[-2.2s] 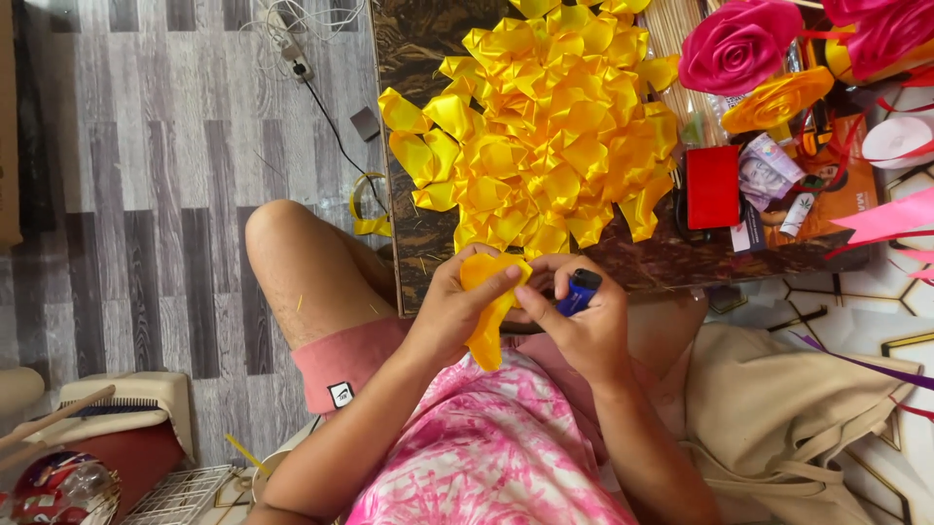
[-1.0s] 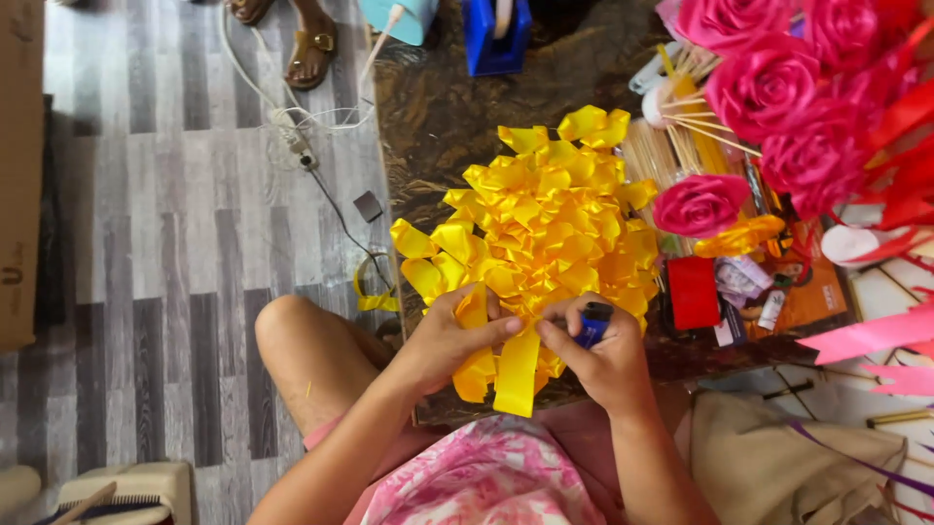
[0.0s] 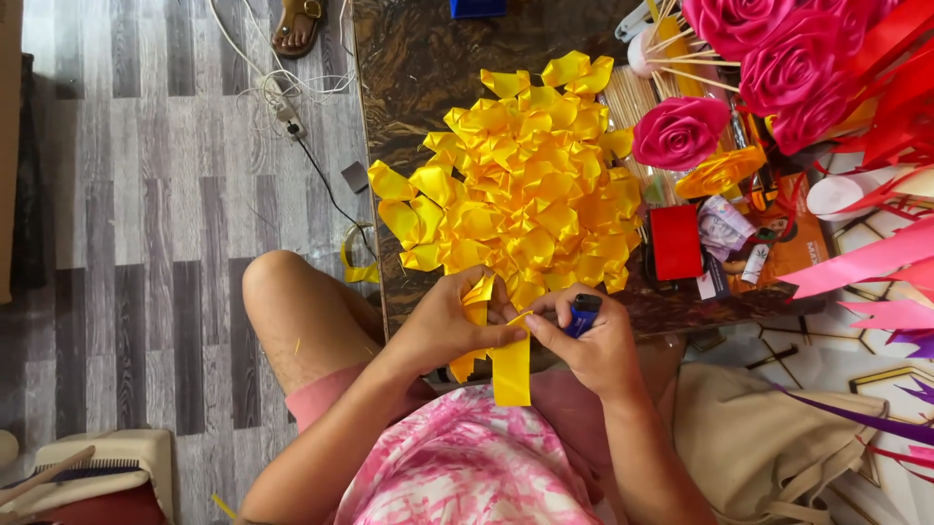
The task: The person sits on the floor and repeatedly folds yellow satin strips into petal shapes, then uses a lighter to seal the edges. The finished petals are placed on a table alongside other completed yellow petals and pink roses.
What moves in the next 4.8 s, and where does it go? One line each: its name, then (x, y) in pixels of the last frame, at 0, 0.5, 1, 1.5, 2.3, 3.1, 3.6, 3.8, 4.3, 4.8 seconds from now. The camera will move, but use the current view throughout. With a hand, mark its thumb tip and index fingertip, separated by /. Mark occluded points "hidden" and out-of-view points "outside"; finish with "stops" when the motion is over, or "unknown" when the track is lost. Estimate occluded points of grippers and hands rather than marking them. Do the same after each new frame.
blue lighter: (581, 315) (596, 347) (586, 439) (555, 381) (554, 337) (596, 353) (597, 354) (612, 344) (598, 396) (587, 404)
bunch of yellow satin strips: (471, 324) (472, 341) (479, 361) (468, 316) (478, 325) (477, 320) (472, 314) (477, 331) (480, 337) (482, 341)
yellow satin strip: (511, 362) (510, 382) (512, 408) (521, 343) (524, 344) (532, 353) (530, 352) (542, 328) (525, 311) (525, 316)
left hand: (522, 335)/(511, 304) (521, 346)/(512, 317) (533, 370)/(522, 336) (517, 320)/(490, 298) (530, 330)/(502, 308) (528, 330)/(501, 308) (525, 320)/(502, 301) (534, 345)/(515, 310) (521, 317)/(518, 304) (520, 324)/(521, 308)
right hand: (525, 321)/(563, 330) (530, 342)/(572, 362) (550, 376)/(569, 408) (567, 349)/(538, 393) (570, 327)/(540, 369) (543, 345)/(581, 367) (533, 350)/(580, 371) (553, 327)/(595, 356) (543, 340)/(576, 388) (538, 353)/(570, 394)

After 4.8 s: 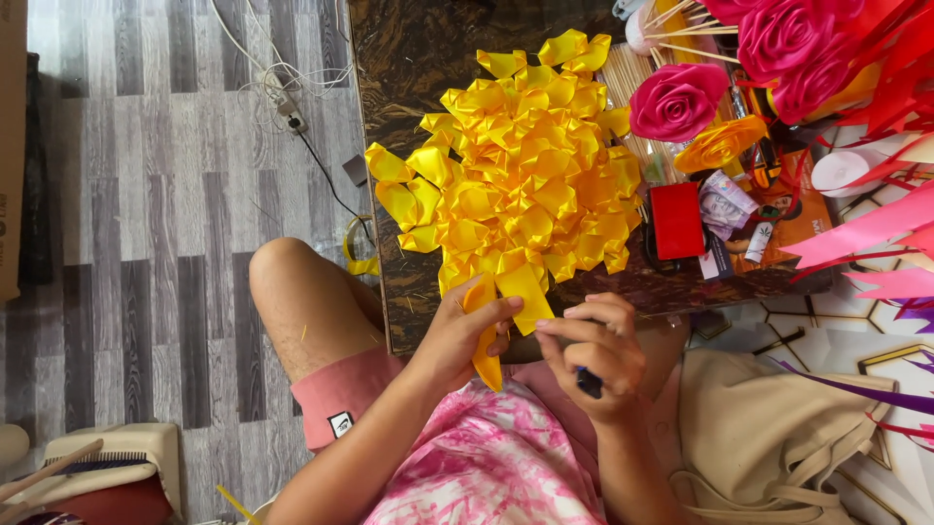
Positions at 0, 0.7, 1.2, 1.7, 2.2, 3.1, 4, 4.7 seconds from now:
blue lighter: (587, 381) (609, 328) (613, 372) (601, 388) (599, 386) (595, 339) (609, 391) (596, 395)
yellow satin strip: (524, 296) (527, 284) (520, 290) (521, 299) (524, 296) (534, 324) (527, 312) (529, 312)
left hand: (520, 305)/(521, 291) (539, 311)/(523, 290) (526, 316)/(518, 302) (528, 324)/(521, 304) (528, 321)/(523, 302) (535, 362)/(529, 318) (525, 337)/(518, 307) (527, 336)/(521, 311)
right hand: (537, 331)/(570, 372) (549, 309)/(588, 340) (543, 331)/(588, 371) (532, 338)/(563, 369) (533, 342)/(566, 372) (536, 350)/(587, 352) (541, 358)/(587, 386) (536, 346)/(569, 381)

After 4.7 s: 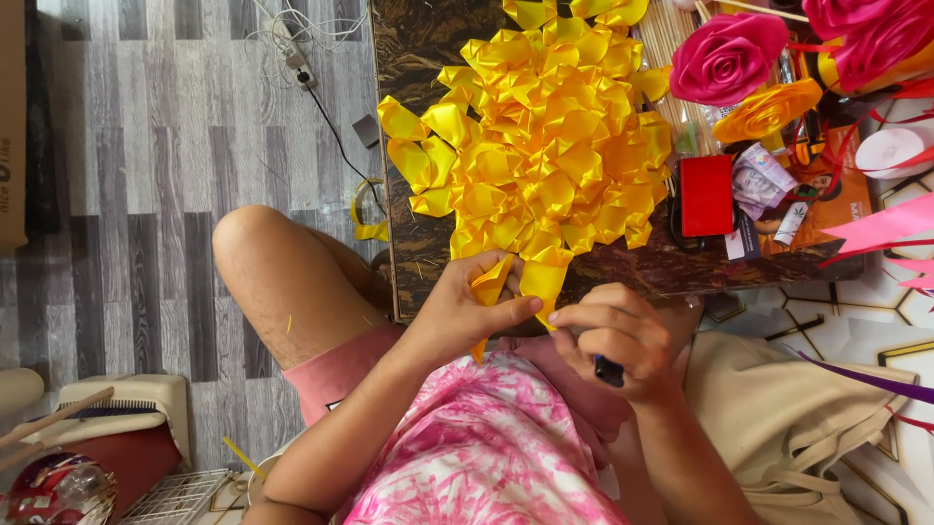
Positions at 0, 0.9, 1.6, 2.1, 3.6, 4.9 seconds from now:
blue lighter: (609, 370) (613, 305) (586, 315) (566, 322) (620, 314) (617, 298)
yellow satin strip: (543, 283) (564, 277) (558, 293) (562, 291) (564, 279) hidden
left hand: (539, 308)/(534, 281) (550, 317)/(543, 275) (534, 337)/(528, 270) (540, 335)/(533, 272) (543, 322)/(531, 269) (518, 266)/(518, 273)
right hand: (549, 317)/(581, 355) (553, 309)/(601, 314) (582, 300)/(567, 349) (582, 299)/(584, 351) (565, 306)/(610, 328) (549, 311)/(603, 316)

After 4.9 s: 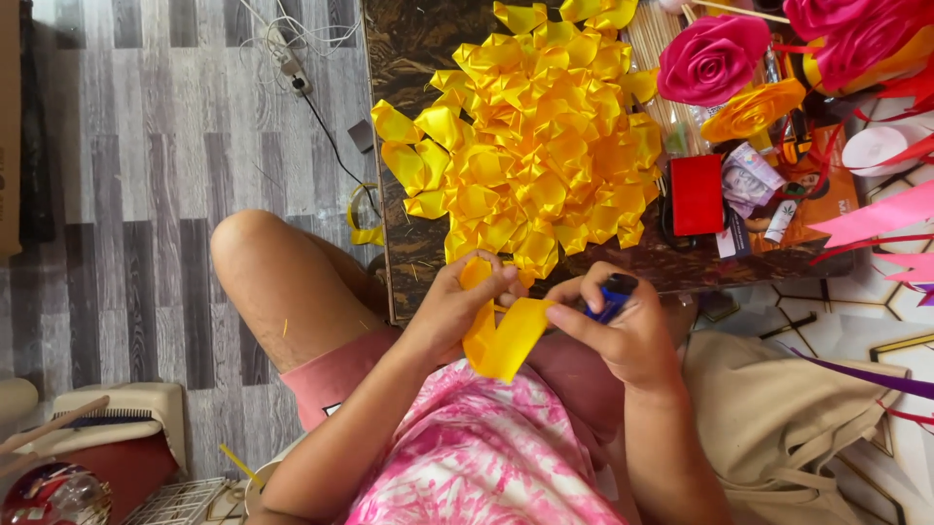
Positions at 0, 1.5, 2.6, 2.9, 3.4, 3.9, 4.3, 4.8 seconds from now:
blue lighter: (611, 298) (609, 348) (579, 391) (634, 324) (539, 308) (539, 308) (538, 308) (588, 313)
bunch of yellow satin strips: (479, 309) (480, 314) (483, 315) (464, 282) (464, 283) stops
yellow satin strip: (514, 338) (508, 353) (523, 361) (516, 316) (511, 297) (517, 299) (516, 300) (525, 310)
left hand: (514, 268)/(514, 275) (538, 319)/(526, 293) (537, 315)/(529, 295) (516, 279)/(490, 258) (510, 277)/(485, 259) (522, 289)/(494, 271) stops
right hand: (545, 312)/(599, 315) (541, 321)/(583, 349) (551, 326)/(574, 353) (605, 301)/(601, 337) (553, 281)/(521, 324) (559, 285)/(528, 327) (559, 285)/(529, 327) (531, 303)/(573, 322)

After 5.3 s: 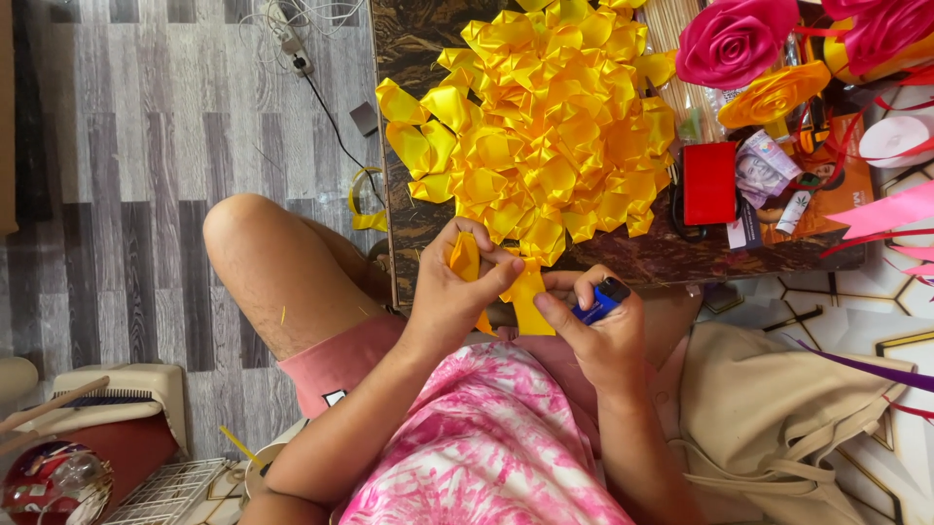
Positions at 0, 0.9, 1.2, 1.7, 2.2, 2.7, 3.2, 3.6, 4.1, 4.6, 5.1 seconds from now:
blue lighter: (600, 300) (604, 307) (602, 296) (609, 312) (596, 346) (606, 297) (611, 291) (599, 310) (566, 309) stops
bunch of yellow satin strips: (467, 271) (481, 293) (486, 285) (479, 275) (483, 280) (483, 282) (488, 279) stops
yellow satin strip: (530, 299) (527, 260) (537, 251) (522, 248) (531, 257) (537, 267) (548, 260) (547, 266) (555, 280) stops
left hand: (532, 269)/(500, 250) (528, 267)/(524, 257) (543, 297)/(520, 254) (531, 270)/(507, 241) (534, 288)/(515, 247) (540, 303)/(522, 244) (544, 307)/(531, 245) (531, 307)/(519, 245) (536, 313)/(526, 249) (540, 312)/(532, 250) (539, 306)/(529, 246)
right hand: (532, 297)/(582, 315) (549, 285)/(585, 318) (553, 278)/(587, 305) (551, 297)/(593, 323) (546, 295)/(573, 334) (541, 293)/(590, 309) (549, 294)/(597, 301) (620, 275)/(573, 308) (583, 284)/(573, 333) (584, 284)/(581, 332) (593, 290)/(574, 334)

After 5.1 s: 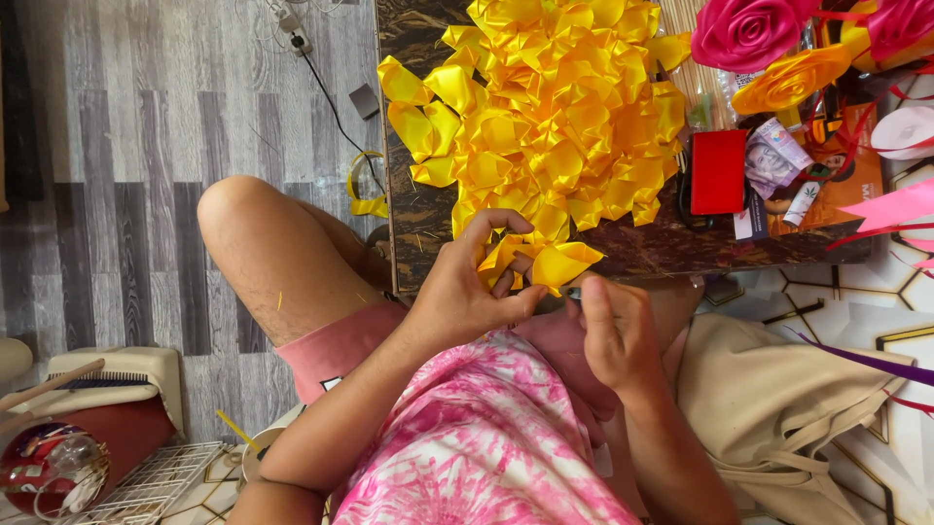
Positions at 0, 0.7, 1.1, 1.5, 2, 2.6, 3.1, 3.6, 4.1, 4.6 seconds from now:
blue lighter: (575, 296) (624, 302) (616, 296) (619, 270) (613, 260) (594, 272) (609, 272) (610, 274) (613, 286) (602, 362)
bunch of yellow satin strips: (496, 262) (496, 265) (494, 266) (487, 269) (484, 277) (490, 304) (489, 299) (493, 296) (490, 292) (488, 301)
yellow satin strip: hidden hidden hidden hidden hidden (507, 292) (526, 309) (525, 324) (516, 326) (513, 334)
left hand: (544, 295)/(535, 233) (546, 304)/(535, 242) (542, 304)/(530, 243) (535, 297)/(526, 246) (531, 301)/(522, 250) (544, 258)/(549, 259) (533, 255)/(534, 249) (544, 302)/(537, 262) stops
right hand: (599, 280)/(578, 324) (562, 285)/(601, 320) (559, 286)/(604, 310) (574, 261)/(599, 287) (555, 258)/(595, 276) (532, 263)/(576, 282) (552, 268)/(594, 283) (561, 275)/(594, 287) (547, 283)/(591, 301) (549, 304)/(571, 339)

